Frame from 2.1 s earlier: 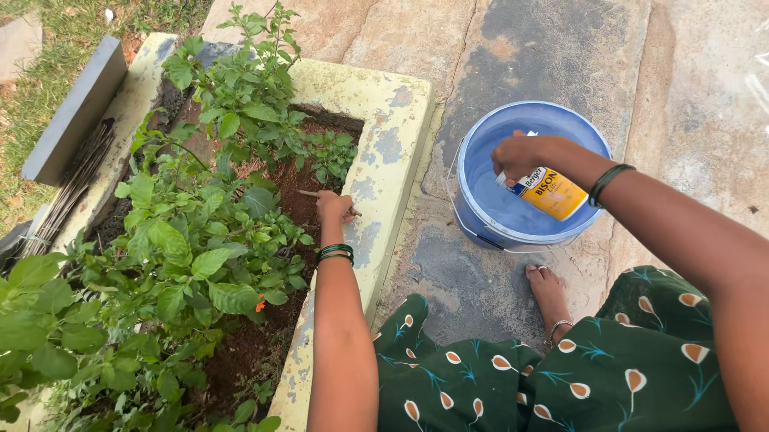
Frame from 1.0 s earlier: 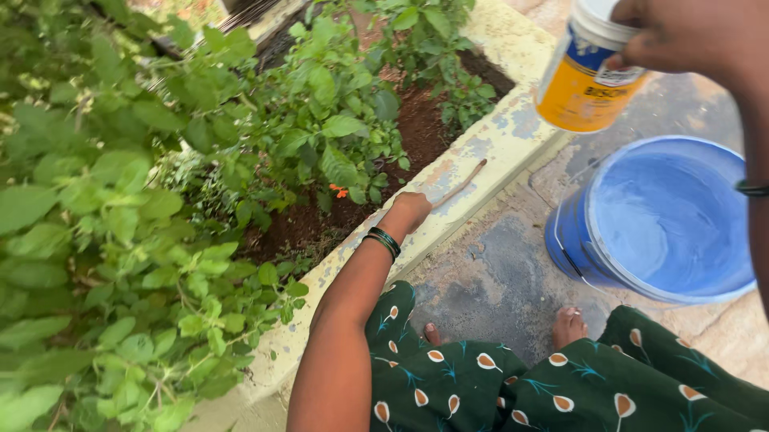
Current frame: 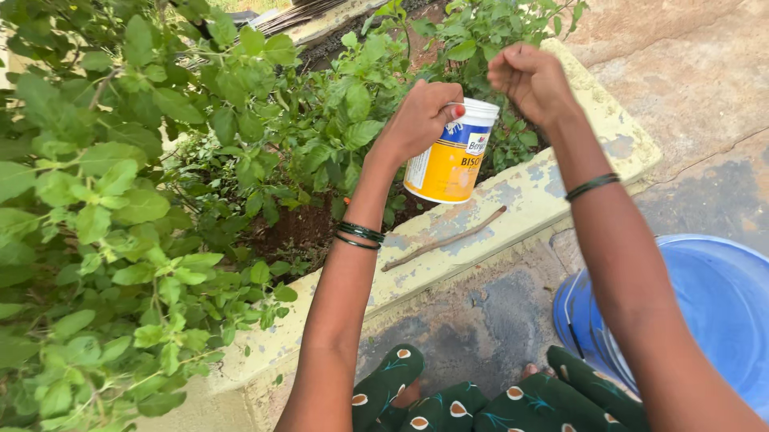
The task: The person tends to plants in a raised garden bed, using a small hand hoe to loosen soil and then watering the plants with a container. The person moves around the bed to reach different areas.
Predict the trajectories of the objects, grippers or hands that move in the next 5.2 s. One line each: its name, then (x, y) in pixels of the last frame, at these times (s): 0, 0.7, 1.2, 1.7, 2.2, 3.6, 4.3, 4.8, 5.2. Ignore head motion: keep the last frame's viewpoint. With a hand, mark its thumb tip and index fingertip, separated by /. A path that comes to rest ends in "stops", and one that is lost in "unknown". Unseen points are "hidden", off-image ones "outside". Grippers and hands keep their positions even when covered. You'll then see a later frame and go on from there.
yellow and white paint tub: (449, 154) (446, 127) (459, 151) (428, 122) (385, 155) (383, 146) (540, 105) (479, 96) (519, 82)
left hand: (462, 110)/(449, 111) (459, 97)/(455, 94) (474, 96)/(463, 98) (425, 92)/(424, 89) (379, 87)/(370, 94) (393, 104)/(380, 99) (500, 38)/(505, 56) (459, 43)/(462, 49) (443, 60)/(467, 67)
right hand: (511, 50)/(499, 58) (495, 93)/(502, 93) (475, 101)/(464, 106) (488, 92)/(490, 94) (404, 99)/(395, 110) (408, 80)/(398, 86) (536, 64)/(517, 66) (519, 63)/(497, 68) (508, 64)/(484, 70)

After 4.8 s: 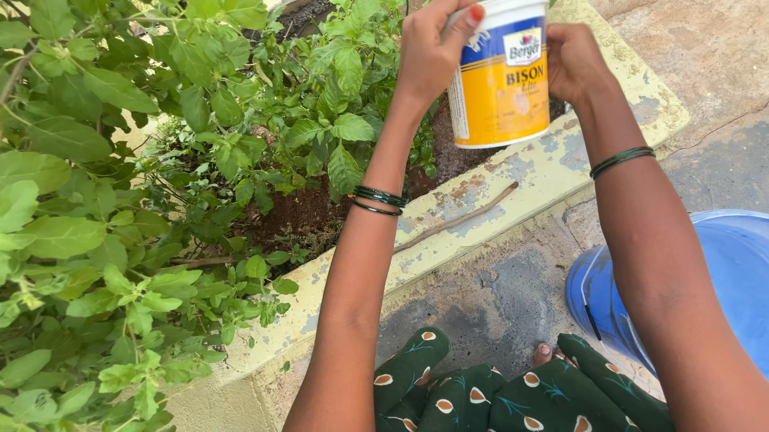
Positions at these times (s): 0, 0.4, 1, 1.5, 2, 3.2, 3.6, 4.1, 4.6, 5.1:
yellow and white paint tub: (499, 72) (539, 54) (674, 132) (702, 301) (662, 290) outside outside outside outside outside
left hand: (477, 11)/(480, 18) (454, 31)/(481, 37) (689, 58)/(680, 58) outside (762, 179)/(749, 174) outside outside outside outside outside
right hand: (539, 32)/(515, 38) (526, 33)/(499, 40) (726, 115)/(740, 109) (739, 270)/(742, 278) (684, 268)/(698, 280) unknown

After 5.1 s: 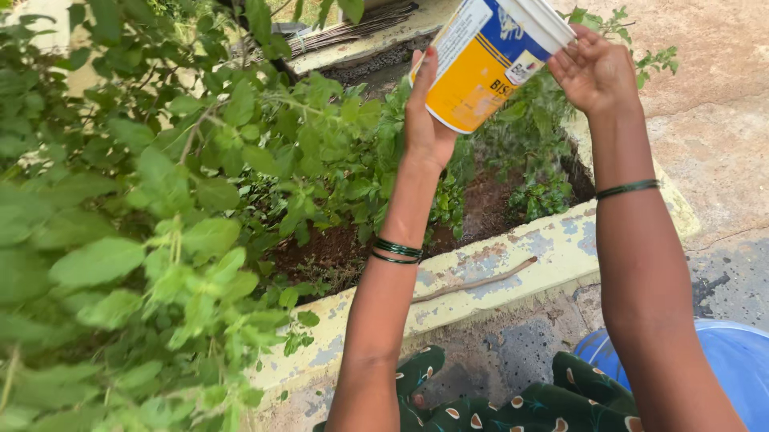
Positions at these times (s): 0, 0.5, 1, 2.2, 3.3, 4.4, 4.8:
yellow and white paint tub: (490, 58) (437, 94) (334, 114) (375, 128) (584, 177) outside outside
left hand: (430, 63)/(420, 54) (360, 89)/(370, 67) (253, 116)/(281, 85) (316, 121)/(332, 102) (539, 150)/(567, 138) (682, 275)/(681, 269) (661, 247)/(664, 242)
right hand: (581, 41)/(570, 27) (505, 60)/(482, 50) (412, 98)/(402, 92) (425, 130)/(405, 128) (692, 198)/(673, 187) (657, 412)/(670, 386) outside

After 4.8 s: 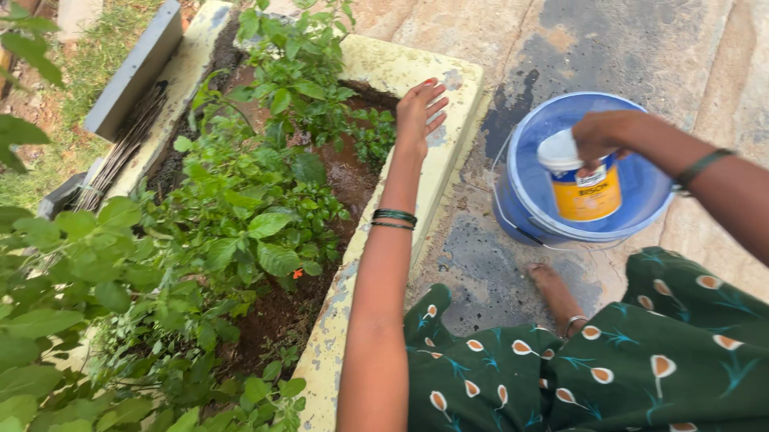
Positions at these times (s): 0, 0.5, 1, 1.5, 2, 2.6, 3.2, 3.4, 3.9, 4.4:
yellow and white paint tub: (580, 176) (496, 43) (215, 154) (116, 372) outside outside outside outside outside outside
left hand: (431, 86)/(436, 81) (397, 61)/(402, 53) (241, 158)/(249, 152) (138, 362)/(148, 347) outside outside outside outside outside outside
right hand: (584, 177)/(590, 159) (522, 52)/(529, 14) (225, 128)/(206, 96) (101, 356)/(59, 344) outside (217, 419)/(215, 408) outside outside (91, 388)/(99, 404) (78, 412)/outside

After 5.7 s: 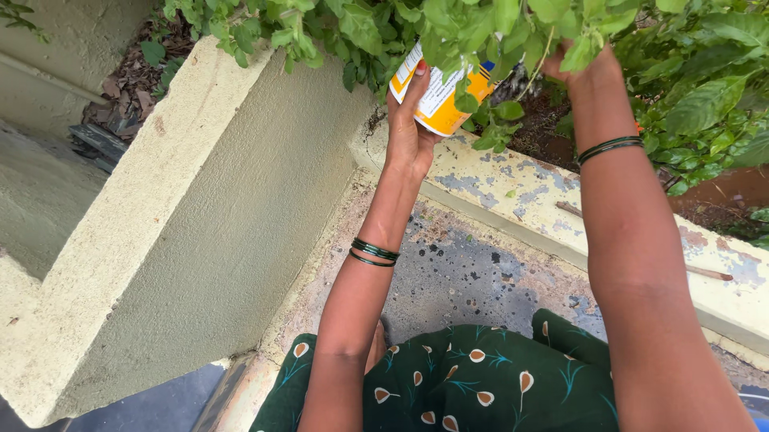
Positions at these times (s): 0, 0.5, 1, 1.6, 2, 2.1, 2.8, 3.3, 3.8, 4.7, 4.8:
yellow and white paint tub: (447, 82) (543, 93) (566, 50) (550, 75) (562, 54) (563, 34) (553, 56) (685, 131) outside outside outside
left hand: (423, 75)/(413, 66) (497, 84)/(468, 73) (511, 54)/(498, 53) (491, 67)/(493, 70) (532, 53)/(516, 39) (532, 48)/(513, 34) (524, 66)/(473, 46) (643, 118)/(601, 101) outside outside outside
right hand: outside (604, 39)/(589, 35) (622, 15)/outside (616, 41)/(587, 36) (591, 38)/(571, 31) (607, 26)/(588, 9) (689, 0)/(653, 19) (759, 128)/(762, 127) outside outside outside

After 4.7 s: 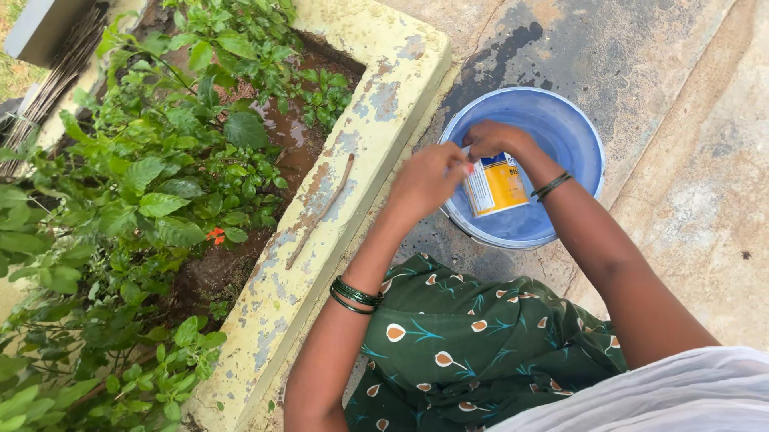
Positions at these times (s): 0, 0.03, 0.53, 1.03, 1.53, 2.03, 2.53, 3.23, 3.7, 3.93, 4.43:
yellow and white paint tub: (494, 182) (494, 182) (508, 158) (446, 110) (182, 229) (124, 359) (98, 405) outside outside outside outside
left hand: (470, 177)/(464, 165) (461, 166)/(452, 152) (445, 197)/(444, 165) (413, 177)/(401, 152) (253, 262)/(186, 255) (153, 392)/(159, 342) outside/(93, 417) outside outside outside outside
right hand: (469, 165)/(467, 151) (470, 166)/(469, 152) (503, 169)/(505, 154) (465, 146)/(460, 147) (192, 272)/(184, 263) (124, 403)/(106, 399) outside outside outside outside outside

